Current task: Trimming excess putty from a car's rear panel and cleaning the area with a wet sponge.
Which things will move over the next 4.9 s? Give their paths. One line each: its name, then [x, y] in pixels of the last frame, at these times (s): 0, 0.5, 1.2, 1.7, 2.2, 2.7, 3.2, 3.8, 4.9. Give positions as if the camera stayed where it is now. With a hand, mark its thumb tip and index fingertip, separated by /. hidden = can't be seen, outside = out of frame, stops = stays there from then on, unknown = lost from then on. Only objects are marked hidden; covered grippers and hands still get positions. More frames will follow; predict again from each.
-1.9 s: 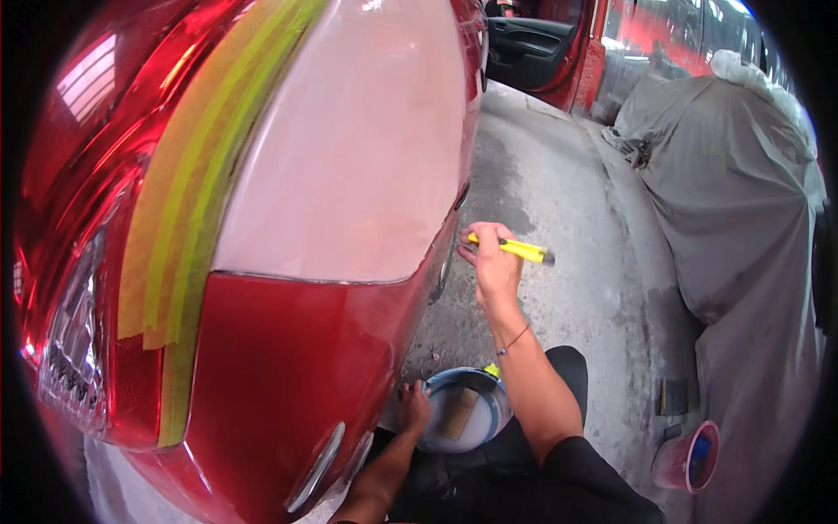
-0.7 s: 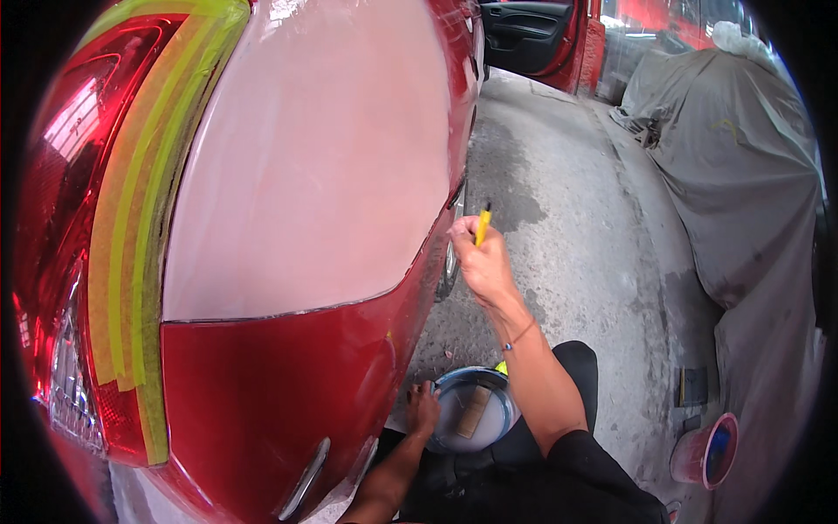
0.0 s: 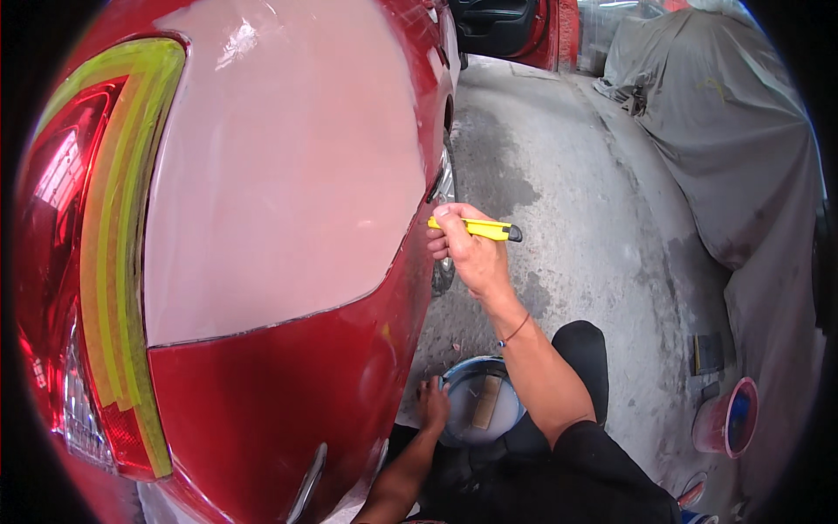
yellow utility knife: [479, 229] [467, 237] [469, 223] [473, 224] [470, 247] [483, 256] [470, 259] [473, 262] [475, 237]
right hand: [443, 202]/[430, 217] [431, 227]/[427, 223] [430, 221]/[426, 221] [433, 220]/[426, 217] [432, 232]/[428, 223] [442, 233]/[439, 222] [434, 239]/[424, 228] [434, 235]/[428, 226] [439, 213]/[433, 207]

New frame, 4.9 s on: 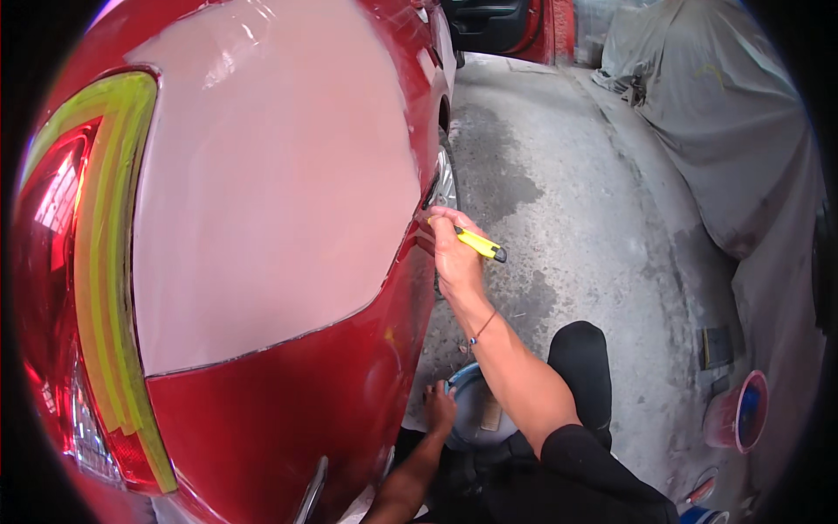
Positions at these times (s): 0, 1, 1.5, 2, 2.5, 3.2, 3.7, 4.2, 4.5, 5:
yellow utility knife: [473, 240] [472, 239] [469, 228] [458, 245] [476, 230] [462, 226] [477, 242] [474, 232] [474, 221] [480, 235]

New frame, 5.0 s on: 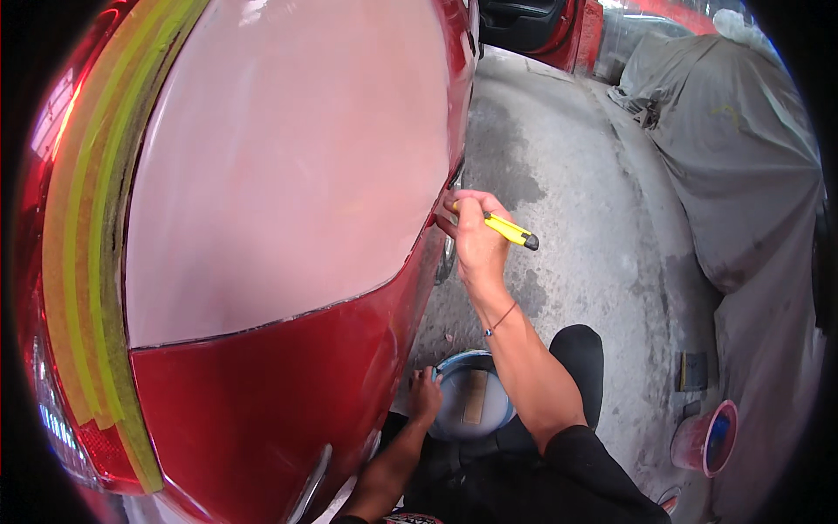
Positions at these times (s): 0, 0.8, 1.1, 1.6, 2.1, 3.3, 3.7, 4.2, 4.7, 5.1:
yellow utility knife: [501, 227] [491, 237] [494, 228] [489, 214] [475, 217] [541, 171] [550, 169] [566, 163] [563, 162] [544, 164]
blue sponge: [436, 375] [432, 376] [432, 376] [434, 374] [436, 376] [371, 285] [421, 178] [446, 321] [459, 404] [404, 219]
left hand: [440, 377]/[430, 371] [437, 378]/[428, 371] [437, 378]/[427, 371] [438, 378]/[428, 369] [440, 377]/[431, 371] [364, 317]/[376, 276] [422, 220]/[431, 184] [456, 432]/[452, 431] [465, 406]/[454, 399] [411, 252]/[415, 217]
right hand: [458, 201]/[448, 197] [448, 209]/[438, 204] [456, 200]/[447, 193] [453, 193]/[445, 191] [449, 200]/[445, 200] [519, 151]/[507, 144] [534, 146]/[521, 138] [550, 141]/[535, 132] [547, 142]/[534, 133] [526, 146]/[516, 139]

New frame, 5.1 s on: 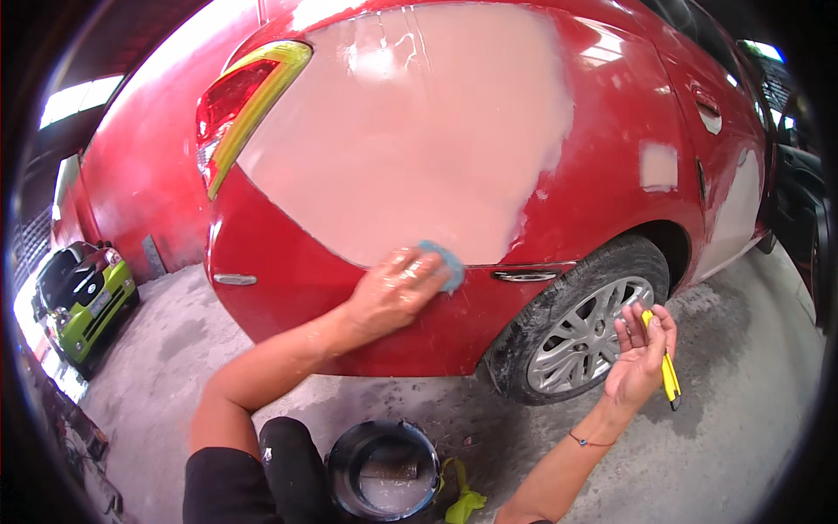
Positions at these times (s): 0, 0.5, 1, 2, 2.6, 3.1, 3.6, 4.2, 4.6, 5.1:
yellow utility knife: [664, 362] [603, 317] [546, 275] [548, 278] [537, 283] [542, 278] [542, 273] [550, 276] [534, 282] [551, 282]
blue sponge: [443, 265] [458, 417] [442, 420] stops
left hand: [428, 292]/[449, 269] [441, 416]/[457, 406] [434, 427]/[438, 412] stops
right hand: [658, 321]/[657, 307] [568, 306]/[570, 293] [508, 284]/[501, 268] [510, 280]/[499, 271] [493, 283]/[485, 270] [503, 280]/[491, 270] [504, 280]/[493, 269] [517, 276]/[503, 267] [494, 281]/[484, 269] [509, 283]/[495, 273]

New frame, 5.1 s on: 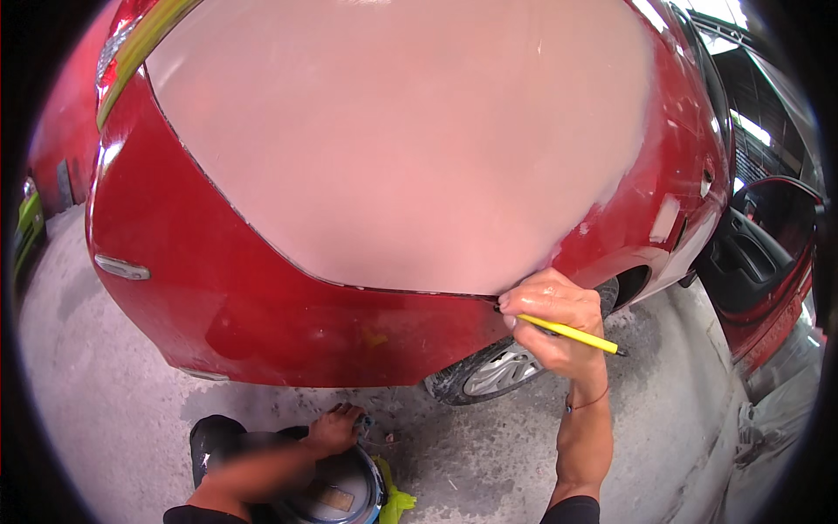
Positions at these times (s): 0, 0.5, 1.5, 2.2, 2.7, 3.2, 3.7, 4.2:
yellow utility knife: [570, 333] [566, 331] [524, 336] [521, 336] [563, 326] [517, 341] [518, 340] [543, 334]
right hand: [512, 317]/[504, 307] [521, 315]/[512, 304] [468, 308]/[456, 297] [456, 312]/[445, 300] [490, 314]/[480, 301] [446, 318]/[437, 302] [454, 314]/[443, 302] [485, 316]/[476, 303]

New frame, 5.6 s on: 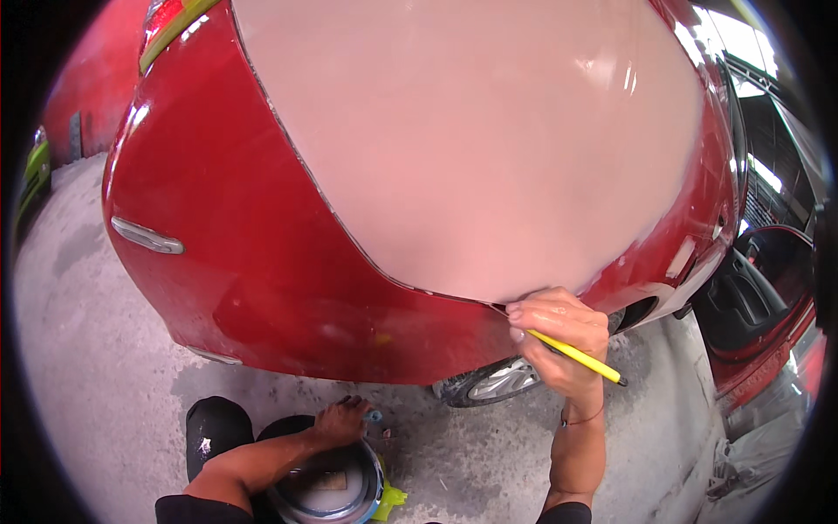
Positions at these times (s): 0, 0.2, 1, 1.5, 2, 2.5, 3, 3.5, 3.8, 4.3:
yellow utility knife: [575, 355] [567, 356] [573, 358] [564, 374] [585, 364] [573, 350] [580, 335] [573, 345] [577, 336] [571, 345]

